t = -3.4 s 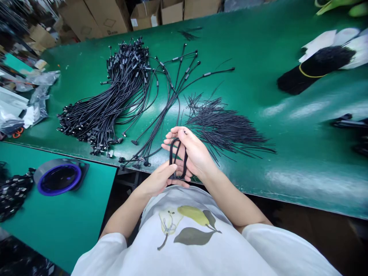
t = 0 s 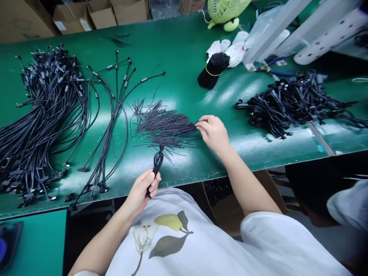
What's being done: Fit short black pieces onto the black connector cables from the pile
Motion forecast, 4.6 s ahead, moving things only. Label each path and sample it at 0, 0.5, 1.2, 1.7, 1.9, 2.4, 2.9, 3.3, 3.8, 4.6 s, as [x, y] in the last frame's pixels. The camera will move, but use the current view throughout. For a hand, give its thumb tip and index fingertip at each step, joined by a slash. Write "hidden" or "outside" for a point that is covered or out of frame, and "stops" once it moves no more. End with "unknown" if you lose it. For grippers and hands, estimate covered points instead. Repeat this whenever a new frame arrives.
black connector cable: [156, 169] [159, 163] [143, 169] [134, 162] [136, 162] [131, 175] [129, 174] [105, 164] [102, 190] [120, 165]
short black twist tie: hidden hidden [179, 132] [132, 165] [135, 166] hidden hidden hidden hidden [126, 166]
left hand: [156, 172]/[159, 179] [158, 168]/[162, 166] [142, 173]/[147, 167] [130, 168]/[139, 158] [134, 168]/[139, 158] [135, 173]/[143, 167] [133, 178]/[138, 165] [94, 168]/[114, 162] [71, 177]/[109, 181] [120, 162]/[124, 155]
right hand: [198, 126]/[195, 127] [198, 130]/[196, 130] [178, 134]/[175, 134] [140, 168]/[140, 170] [137, 170]/[140, 171] [135, 181]/[135, 182] [133, 173]/[140, 175] [110, 167]/[118, 171] [113, 185]/[119, 188] [133, 168]/[137, 167]

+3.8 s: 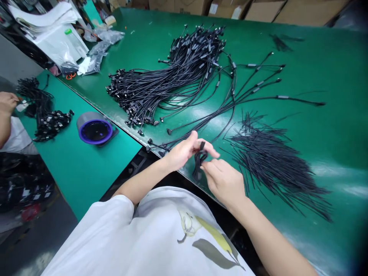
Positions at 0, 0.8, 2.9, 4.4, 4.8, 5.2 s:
black connector cable: [199, 159] [229, 155] hidden hidden hidden hidden
black connector cable: hidden hidden hidden [176, 109] [218, 143] [190, 134]
left hand: [200, 133]/[216, 159] [238, 153]/[234, 149] [172, 130]/[174, 124] [172, 118]/[178, 130] [195, 153]/[198, 162] [172, 117]/[181, 116]
right hand: [206, 164]/[204, 169] [241, 168]/[235, 168] [232, 166]/[220, 166] [275, 119]/[257, 125] [242, 136]/[243, 136] [220, 163]/[222, 168]

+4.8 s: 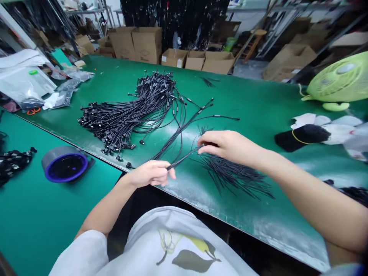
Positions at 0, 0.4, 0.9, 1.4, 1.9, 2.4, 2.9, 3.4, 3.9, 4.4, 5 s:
black connector cable: [183, 158] [162, 153] [175, 160] [182, 167] [179, 170] [184, 177] [192, 184] [193, 187] [186, 175] hidden hidden
left hand: [167, 169]/[172, 176] [145, 142]/[152, 140] [170, 159]/[171, 165] [174, 165]/[179, 177] [183, 178]/[184, 183] [192, 197]/[196, 182] [198, 197]/[193, 205] [198, 190]/[194, 197] [187, 179]/[184, 189] [190, 181]/[184, 190] [194, 204]/[187, 212]
right hand: [197, 150]/[199, 149] [190, 174]/[193, 177] [186, 149]/[181, 153] [187, 157]/[181, 158] [175, 168]/[173, 161] [180, 162]/[178, 164] [187, 160]/[183, 163] [191, 159]/[186, 166] [203, 164]/[199, 158] [190, 182]/[188, 173] [192, 204]/[194, 205]

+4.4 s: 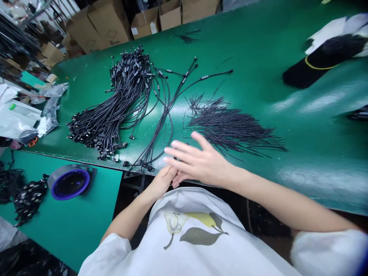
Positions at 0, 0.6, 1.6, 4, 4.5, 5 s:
black connector cable: hidden hidden [197, 157] hidden [184, 141] [188, 143]
short black twist tie: hidden hidden [270, 135] hidden hidden [190, 148]
left hand: [178, 166]/[178, 175] [193, 184]/[188, 193] [198, 162]/[201, 166] unknown
right hand: [178, 167]/[174, 158] [189, 185]/[194, 185] [277, 135]/[273, 134] unknown

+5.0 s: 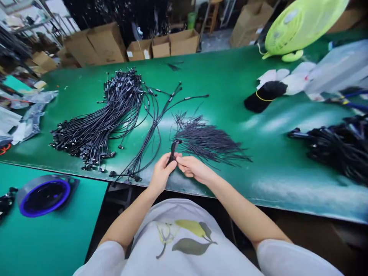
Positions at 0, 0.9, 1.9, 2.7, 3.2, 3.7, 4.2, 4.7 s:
pile of short black twist ties: [208, 142] [208, 142] [203, 142] [210, 142] [208, 141] [210, 147] [209, 139] [218, 141]
left hand: [176, 160]/[175, 154] [153, 152]/[150, 143] [183, 118]/[176, 111] [210, 125]/[214, 118] [204, 117]/[206, 113] [216, 132]/[219, 129] [184, 139]/[181, 128] [206, 139]/[199, 127]
right hand: [178, 155]/[184, 168] [366, 121]/outside [191, 119]/[187, 117] [213, 106]/[209, 102] [253, 137]/[256, 128] [198, 157]/[222, 142] [250, 126]/[243, 122] [239, 127]/[228, 122]

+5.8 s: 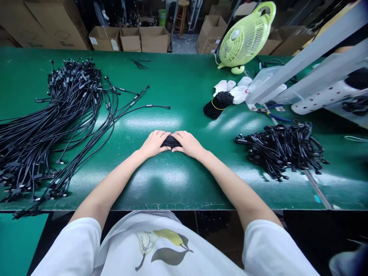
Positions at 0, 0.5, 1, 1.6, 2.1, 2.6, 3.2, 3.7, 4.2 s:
black connector cable: hidden hidden hidden hidden [104, 132] [83, 79] [121, 89] [116, 88] [117, 121]
pile of short black twist ties: [171, 142] [179, 146] [171, 140] [166, 139] stops
left hand: [170, 150]/[171, 133] [167, 136]/[167, 131] [117, 149]/[113, 137] [90, 154]/[91, 153] [89, 153]/[90, 148] [72, 151]/[74, 145] [52, 131]/[55, 130] [24, 121]/[30, 122] [58, 147]/[67, 151]
right hand: [171, 153]/[170, 134] [199, 130]/[189, 127] [163, 151]/[161, 138] [141, 151]/[139, 150] [118, 118]/[119, 116] outside [169, 71]/[182, 64] unknown

